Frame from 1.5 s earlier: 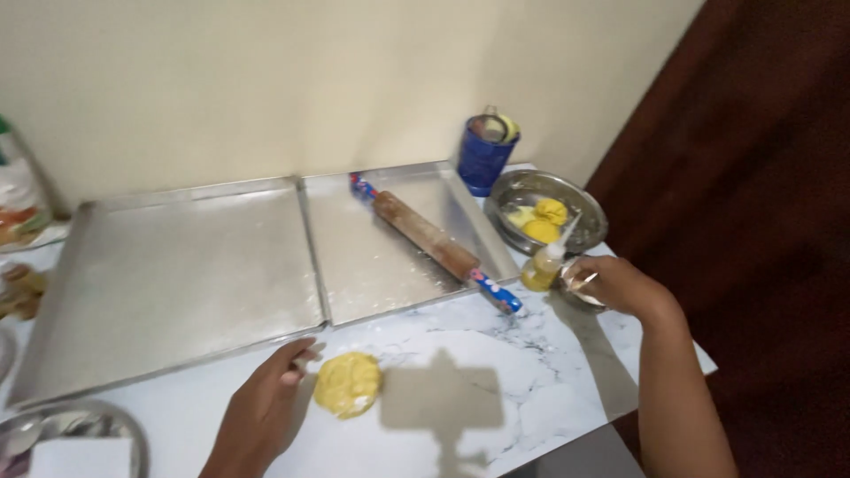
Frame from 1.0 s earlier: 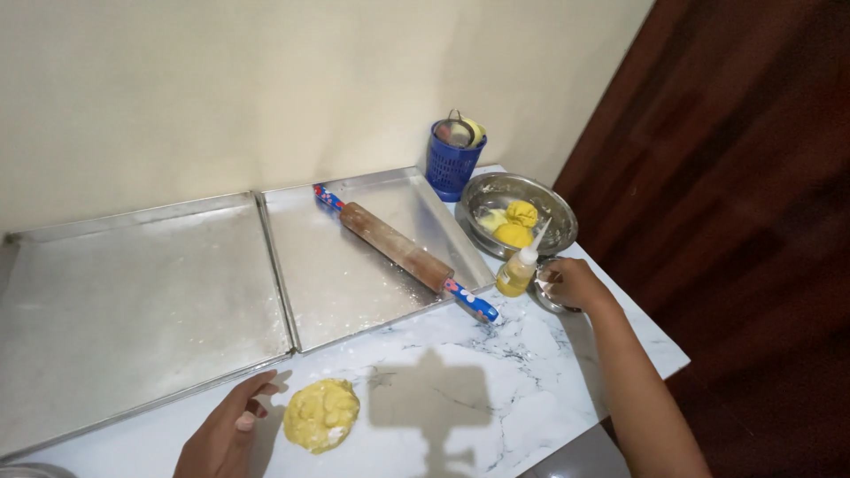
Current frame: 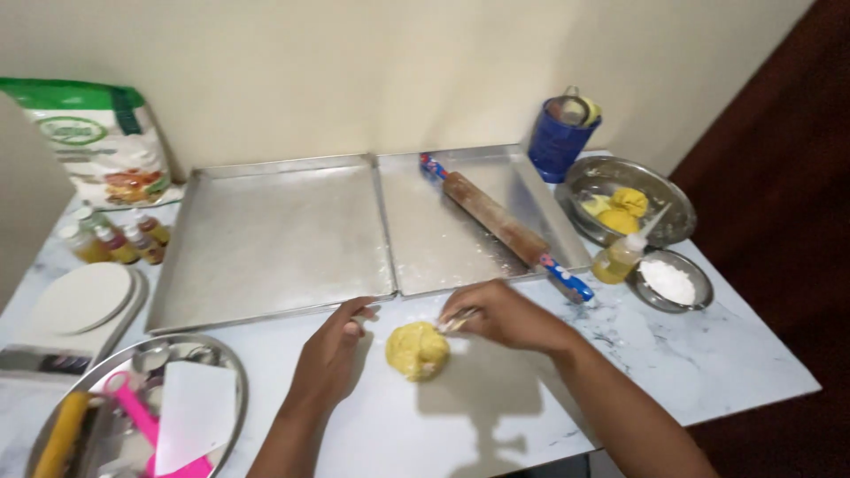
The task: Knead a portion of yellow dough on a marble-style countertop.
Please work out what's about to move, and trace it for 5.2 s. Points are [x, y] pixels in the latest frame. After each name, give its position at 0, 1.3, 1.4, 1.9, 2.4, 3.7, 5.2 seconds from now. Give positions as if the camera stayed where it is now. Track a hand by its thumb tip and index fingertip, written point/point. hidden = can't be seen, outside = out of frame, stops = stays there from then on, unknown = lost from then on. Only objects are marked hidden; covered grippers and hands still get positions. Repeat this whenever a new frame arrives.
right hand: [456, 329]/[444, 318] [429, 340]/[414, 328] [431, 343]/[411, 325] [431, 318]/[418, 304] [419, 367]/[419, 345] [414, 401]/[410, 361] [441, 366]/[373, 315]

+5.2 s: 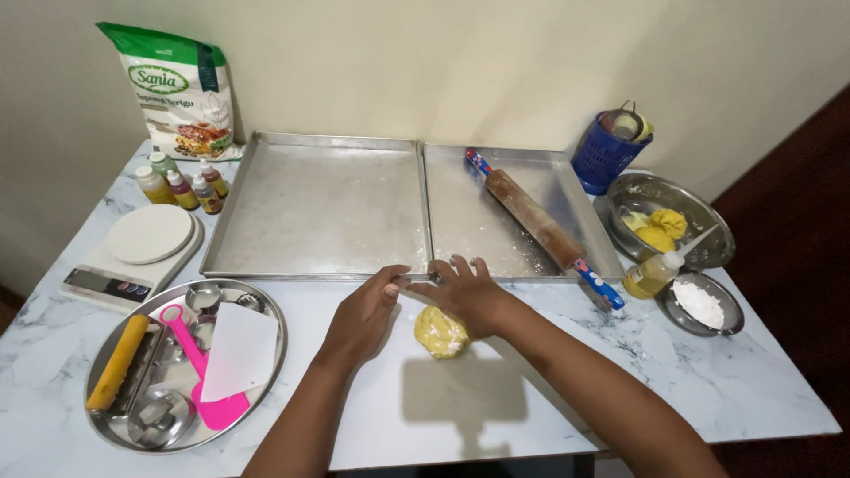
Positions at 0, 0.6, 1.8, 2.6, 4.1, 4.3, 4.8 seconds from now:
left hand: [397, 280]/[403, 268] [395, 281]/[402, 268] [395, 281]/[400, 270] [396, 279]/[402, 269] [441, 340]/[428, 305] [444, 344]/[426, 314] [442, 348]/[427, 319]
right hand: [466, 343]/[407, 286] [475, 320]/[450, 266] [472, 334]/[485, 310] [483, 308]/[470, 318] [465, 323]/[458, 318] [461, 322]/[456, 314] [469, 337]/[458, 318]

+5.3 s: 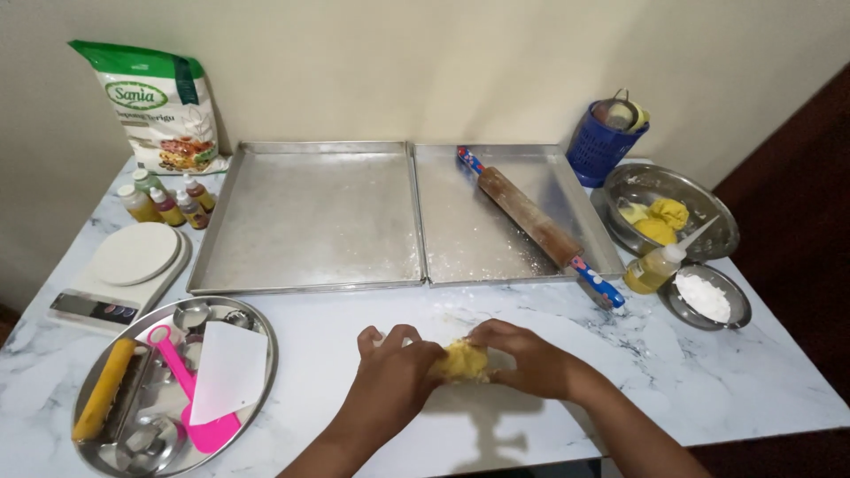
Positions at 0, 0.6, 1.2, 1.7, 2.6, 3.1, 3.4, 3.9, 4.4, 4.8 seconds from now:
portion of yellow dough: [460, 361] [448, 357] [448, 363] [450, 371] [458, 307] [458, 308] [480, 300] [482, 300] [472, 314] [472, 316]
left hand: [444, 382]/[442, 359] [437, 367]/[430, 336] [433, 372]/[427, 351] [436, 389]/[437, 334] [444, 323]/[440, 292] [457, 320]/[470, 269] [475, 319]/[486, 258] [474, 307]/[468, 280] [424, 261]/[422, 246] [442, 285]/[435, 270]
right hand: [491, 380]/[466, 340] [467, 357]/[454, 347] [465, 358]/[462, 348] [473, 380]/[451, 356] [472, 323]/[459, 293] [460, 327]/[450, 290] [489, 312]/[478, 264] [492, 306]/[472, 276] [475, 321]/[475, 303] [492, 318]/[477, 295]

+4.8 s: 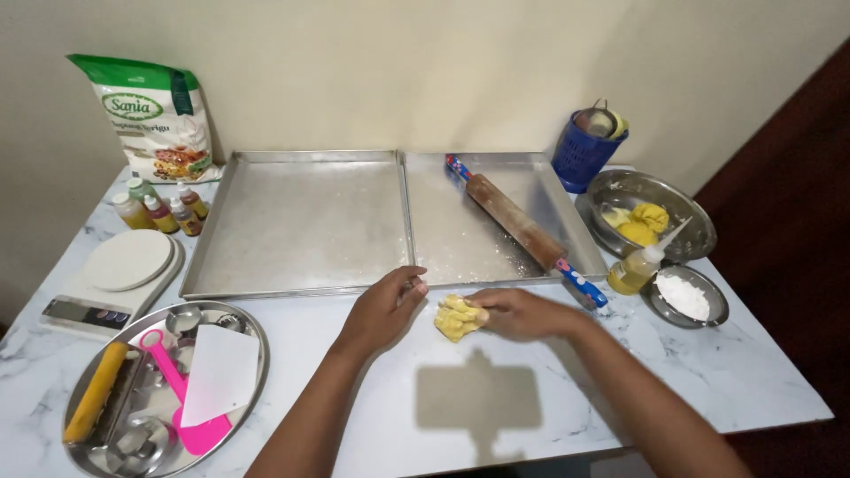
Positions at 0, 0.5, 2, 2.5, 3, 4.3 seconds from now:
right hand: [477, 319]/[462, 297] [476, 337]/[434, 305] [466, 322]/[446, 311] [464, 316]/[448, 305] [465, 306]/[442, 292] [472, 304]/[459, 287]

